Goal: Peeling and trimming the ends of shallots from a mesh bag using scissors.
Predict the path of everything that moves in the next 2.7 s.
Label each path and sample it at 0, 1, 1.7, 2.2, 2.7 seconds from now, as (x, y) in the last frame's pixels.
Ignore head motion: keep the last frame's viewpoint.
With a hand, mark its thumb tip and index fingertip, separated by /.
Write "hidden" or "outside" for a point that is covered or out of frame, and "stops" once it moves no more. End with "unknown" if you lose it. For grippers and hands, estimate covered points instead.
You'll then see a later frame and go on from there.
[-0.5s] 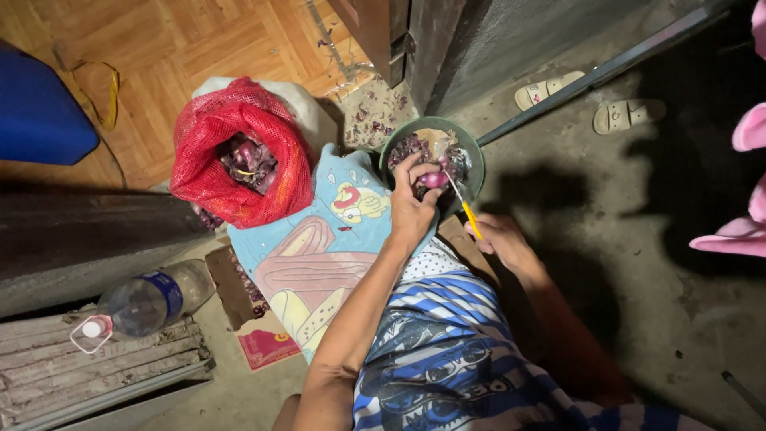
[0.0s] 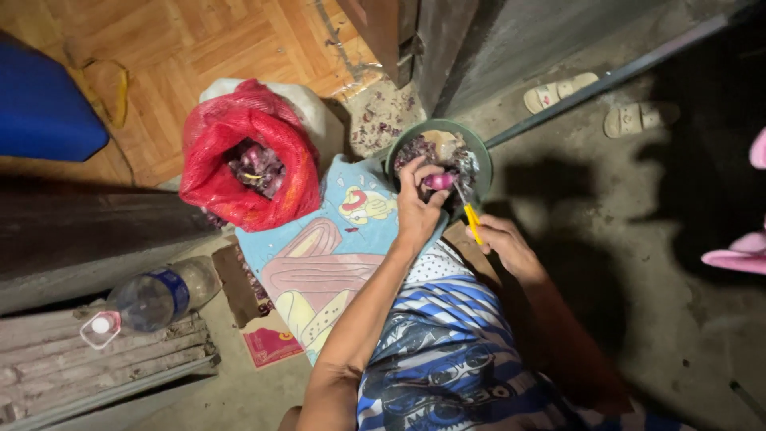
yellow-handled scissors: (468, 212) (454, 188) (459, 193) (453, 194) (450, 192)
peeled purple shallot: (439, 181) (238, 295) hidden hidden hidden
unpeeled shallot: hidden hidden hidden (220, 190) (238, 188)
left hand: (444, 191)/(423, 157) (227, 300)/(229, 293) (252, 202)/(242, 181) (203, 186)/(201, 181) (237, 195)/(211, 180)
right hand: (473, 228)/(476, 237) (456, 197)/(458, 207) (462, 205)/(469, 211) (453, 206)/(461, 215) (449, 204)/(453, 211)

